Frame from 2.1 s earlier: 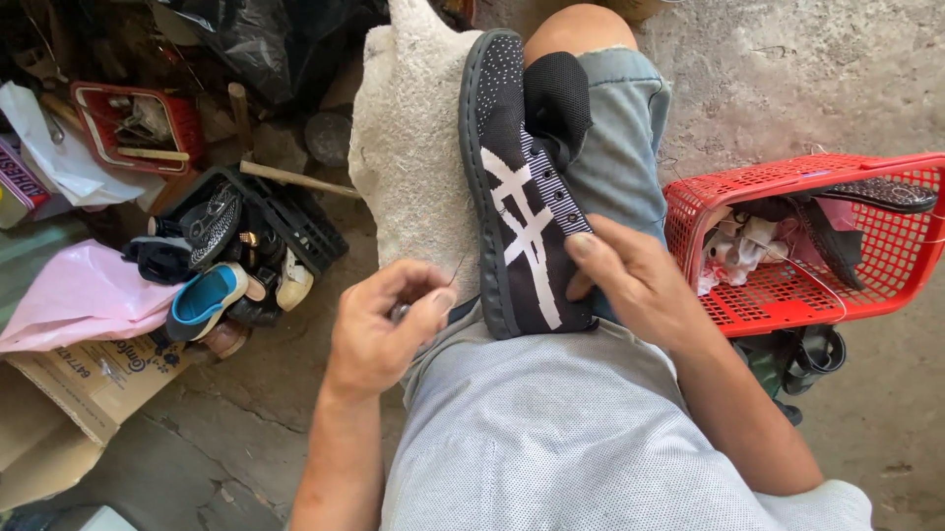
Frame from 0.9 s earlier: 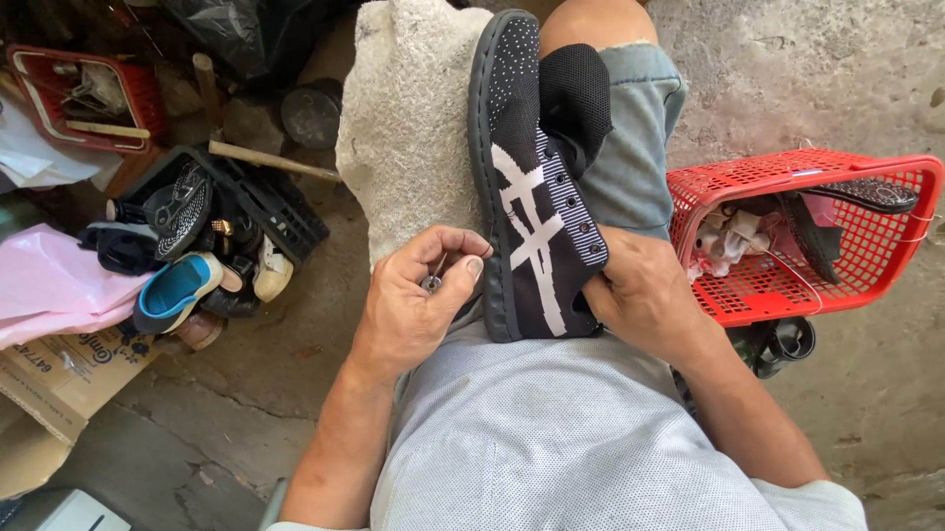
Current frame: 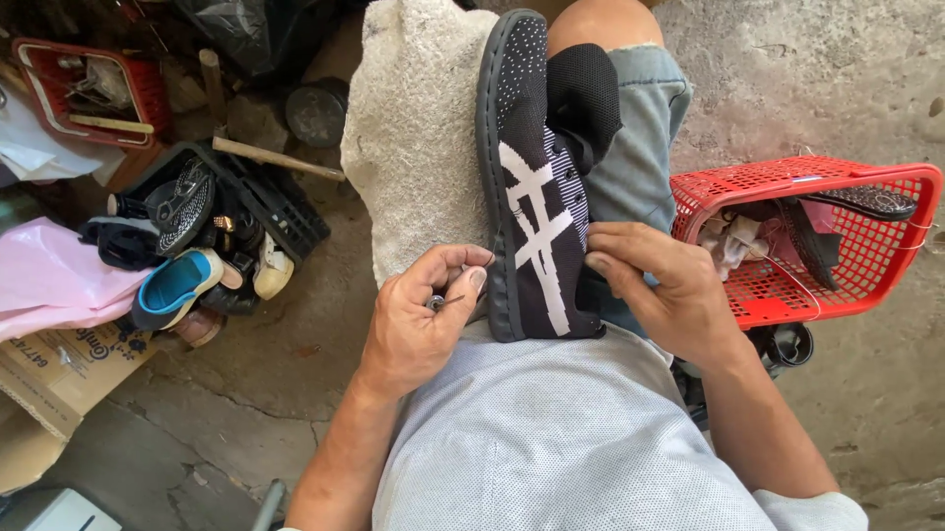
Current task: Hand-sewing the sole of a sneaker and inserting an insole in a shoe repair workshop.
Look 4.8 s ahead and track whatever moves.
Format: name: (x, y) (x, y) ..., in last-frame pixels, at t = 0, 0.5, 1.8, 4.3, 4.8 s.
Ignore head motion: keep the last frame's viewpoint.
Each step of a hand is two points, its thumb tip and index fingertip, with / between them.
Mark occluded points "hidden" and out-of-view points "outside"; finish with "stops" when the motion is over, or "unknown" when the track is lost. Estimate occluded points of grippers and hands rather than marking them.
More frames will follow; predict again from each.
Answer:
metal sewing awl: (439, 302) (450, 299) (460, 260) hidden (453, 211)
left hand: (475, 274)/(489, 261) (482, 267)/(495, 257) (430, 291)/(470, 249) (409, 238)/(444, 236) (495, 233)/(436, 213)
right hand: (596, 257)/(582, 246) (578, 294)/(552, 286) (537, 260)/(537, 258) unknown

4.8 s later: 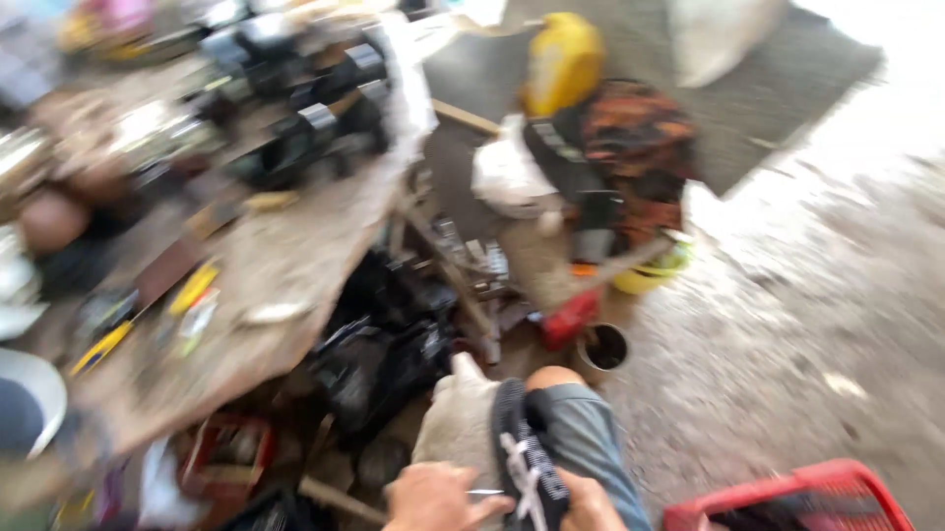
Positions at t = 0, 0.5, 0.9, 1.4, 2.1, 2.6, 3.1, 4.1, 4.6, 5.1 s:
black sneaker with white stripes: (527, 460) (525, 481) (528, 472) (533, 465) (532, 467) (534, 465) (535, 464) (535, 464) (532, 456) (532, 453)
metal sewing awl: (475, 493) (453, 508) (431, 523) outside outside outside outside outside outside outside
right hand: (541, 504)/(519, 474) (581, 524)/(578, 522) (626, 494)/(613, 478) (554, 528)/(561, 530) (591, 525)/(582, 501) (586, 524)/(575, 507) (587, 515)/(575, 507) (656, 514)/(642, 507) (635, 487)/(647, 494) outside

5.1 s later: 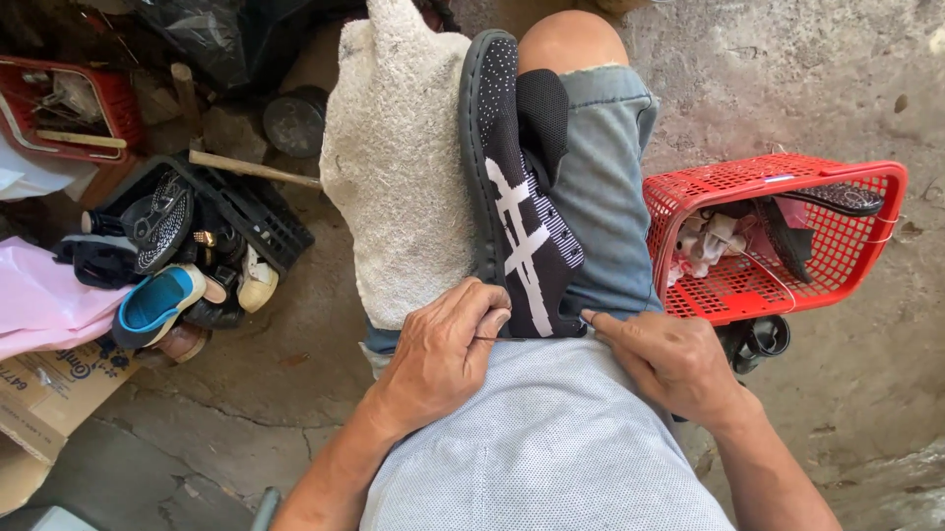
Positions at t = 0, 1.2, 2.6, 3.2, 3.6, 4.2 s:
black sneaker with white stripes: (517, 195) (524, 197) (484, 211) (469, 228) (494, 232) (492, 224)
metal sewing awl: (478, 338) (459, 274) (434, 266) hidden hidden hidden
left hand: (503, 311)/(507, 317) (421, 312)/(462, 275) (394, 282)/(424, 266) (413, 297)/(436, 289) (440, 292)/(451, 291) (444, 285)/(452, 287)
right hand: (617, 338)/(594, 322) (518, 283)/(517, 276) (696, 247)/(692, 252) (623, 350)/(609, 344) (715, 324)/(693, 323) (531, 286)/(511, 263)

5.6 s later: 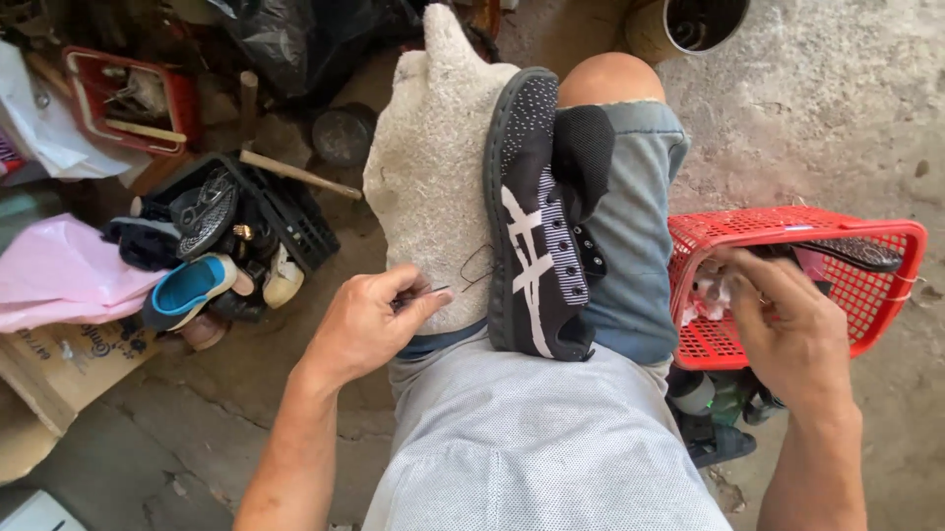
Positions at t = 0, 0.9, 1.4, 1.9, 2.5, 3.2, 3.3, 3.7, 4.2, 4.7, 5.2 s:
black sneaker with white stripes: (539, 221) (541, 216) (543, 214) (543, 214) (546, 211) (553, 214) (551, 216) (540, 223) (661, 257) (690, 263) (697, 264)
metal sewing awl: (413, 295) (454, 310) (477, 318) (441, 310) (445, 306) (462, 324) (460, 322) (449, 338) (547, 348) (579, 352) (585, 343)
left hand: (448, 298)/(407, 313) (440, 352)/(400, 399) (474, 302)/(466, 287) (484, 293)/(484, 289) (493, 298)/(499, 296) (493, 301)/(505, 305) (494, 299)/(503, 303) (503, 318)/(493, 293) (604, 354)/(591, 254) (652, 377)/(623, 259) (646, 365)/(634, 255)
right hand: (738, 289)/(717, 261) (540, 331)/(557, 336) (700, 302)/(674, 292) (617, 299)/(604, 279) (680, 295)/(692, 311) (635, 324)/(633, 341) (635, 323)/(630, 341) (529, 277)/(545, 257) (670, 310)/(737, 279) (713, 305)/(734, 291) (731, 312)/(723, 309)

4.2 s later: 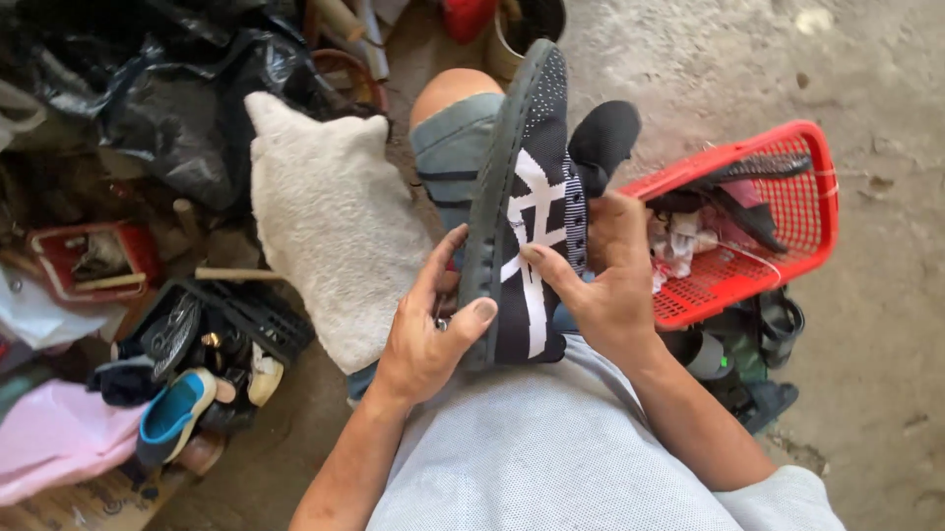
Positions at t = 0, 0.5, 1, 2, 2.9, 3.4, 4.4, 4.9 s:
black sneaker with white stripes: (527, 214) (543, 207) (551, 206) (550, 209) (496, 209) stops
metal sewing awl: (443, 322) (464, 312) (467, 302) (457, 279) hidden hidden hidden hidden
small lighter with orange button: hidden hidden hidden hidden outside outside (459, 262) (461, 248)
left hand: (483, 304)/(461, 230) (526, 307)/(483, 223) (524, 301)/(489, 215) (518, 280)/(492, 204) outside outside (470, 276)/(479, 253) (452, 230)/(482, 262)
right hand: (534, 249)/(576, 202) (549, 225)/(556, 206) (569, 226)/(565, 228) (568, 200)/(569, 195) (479, 191)/(480, 187) (486, 207)/(490, 194) (503, 240)/(509, 233) (506, 238)/(506, 234)

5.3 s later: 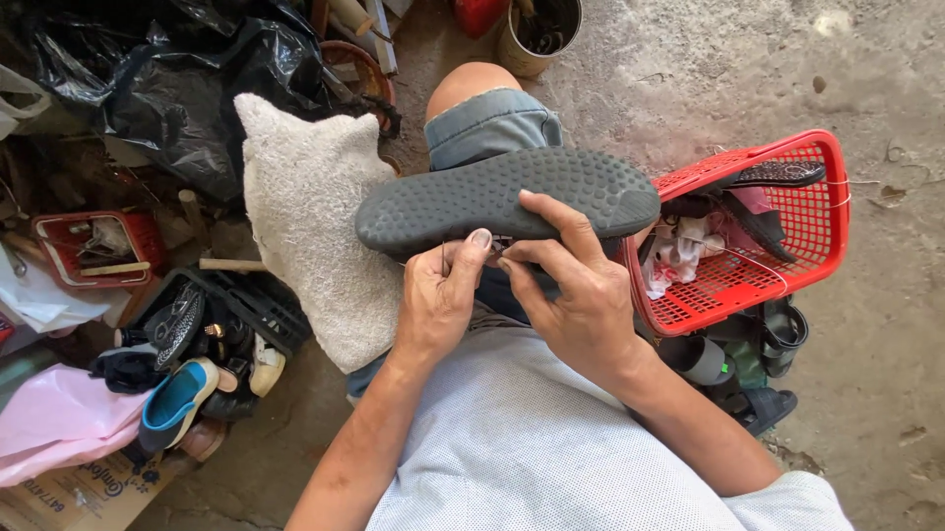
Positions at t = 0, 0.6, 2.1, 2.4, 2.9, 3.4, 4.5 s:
black sneaker with white stripes: (505, 209) (501, 219) (513, 192) (522, 186) (530, 169) (451, 250) (436, 239)
small lighter with orange button: (489, 248) (482, 255) (360, 228) (360, 239) (399, 267) (354, 381) (369, 315)
left hand: (484, 235)/(478, 282) (469, 237)/(469, 286) (397, 244)/(358, 171) (395, 238)/(389, 207) (438, 266)/(434, 226) (422, 383)/(404, 328) (405, 300)/(406, 305)
right hand: (511, 258)/(510, 254) (501, 263)/(503, 261) (611, 126)/(613, 83) (605, 93)/(614, 37) (615, 230)/(594, 195) (458, 292)/(451, 268) (466, 276)/(485, 203)

